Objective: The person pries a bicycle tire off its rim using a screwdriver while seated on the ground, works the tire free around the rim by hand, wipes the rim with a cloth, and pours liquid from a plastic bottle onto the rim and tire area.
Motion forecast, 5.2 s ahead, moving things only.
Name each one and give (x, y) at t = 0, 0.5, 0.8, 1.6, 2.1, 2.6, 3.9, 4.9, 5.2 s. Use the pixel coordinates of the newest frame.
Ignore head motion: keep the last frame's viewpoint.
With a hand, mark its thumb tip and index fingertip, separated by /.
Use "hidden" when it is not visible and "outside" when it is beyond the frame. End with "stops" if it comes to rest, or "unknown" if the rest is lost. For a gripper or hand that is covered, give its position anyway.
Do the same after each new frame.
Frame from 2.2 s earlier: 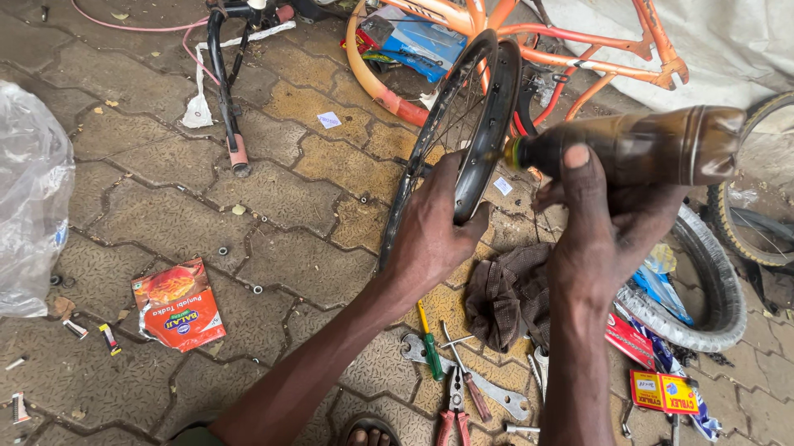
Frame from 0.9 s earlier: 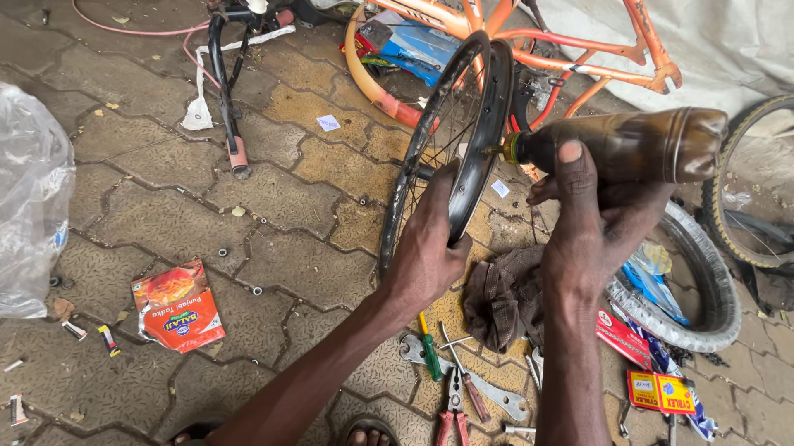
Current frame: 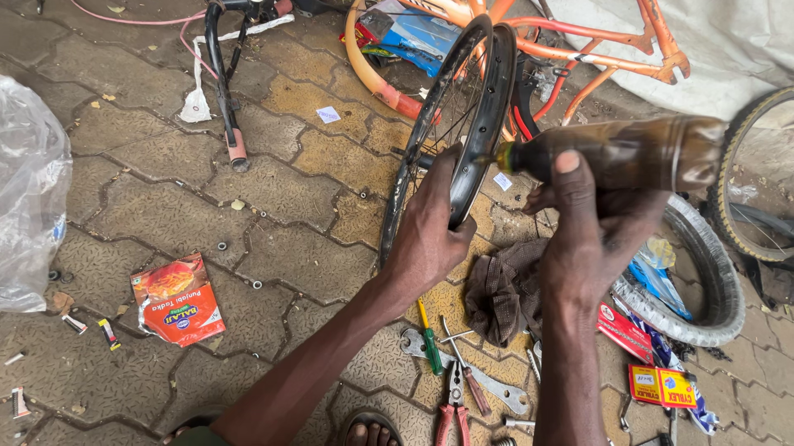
plastic bottle of dark oil: (615, 155) (606, 160) (630, 161) (627, 121) (624, 116) (610, 147) (640, 123) (636, 116) (627, 107)
left hand: (470, 219)/(455, 143) (467, 224)/(451, 146) (462, 232)/(430, 169) (469, 218)/(462, 165) (475, 214)/(463, 160) (476, 205)/(462, 162) (462, 227)/(446, 150) stops
right hand: (569, 160)/(635, 134) (560, 168)/(617, 145) (593, 166)/(664, 141) (579, 129)/(649, 105) (577, 121)/(649, 97) (566, 154)/(633, 127) (590, 131)/(667, 106) (584, 123)/(659, 96) (580, 113)/(650, 90)

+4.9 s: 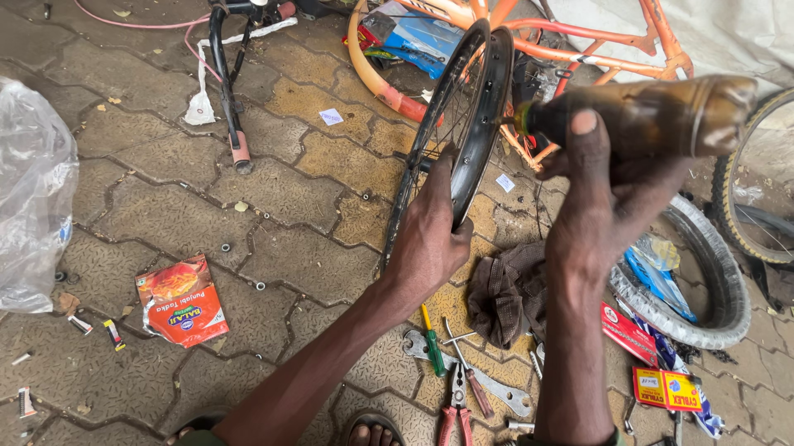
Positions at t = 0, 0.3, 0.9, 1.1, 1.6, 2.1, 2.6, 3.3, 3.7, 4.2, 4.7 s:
plastic bottle of dark oil: (638, 118) (628, 109) (610, 143) (609, 148) (633, 153) (635, 117) (635, 108) (623, 134) (614, 134) (640, 150) (650, 129)
left hand: (466, 224)/(442, 154) (466, 223)/(445, 149) (468, 222)/(447, 149) (468, 219)/(447, 140) (449, 249)/(424, 189) (459, 230)/(442, 156) (464, 227)/(447, 152) (470, 221)/(450, 148) (469, 221)/(445, 147) (445, 238)/(440, 178) (468, 228)/(461, 158)
right hand: (586, 125)/(661, 97) (581, 115)/(652, 91) (565, 150)/(626, 129) (563, 153)/(632, 129) (603, 153)/(661, 129) (588, 124)/(666, 102) (578, 118)/(647, 96) (574, 146)/(641, 124) (570, 143)/(639, 119) (602, 155)/(662, 135) (596, 137)/(668, 116)

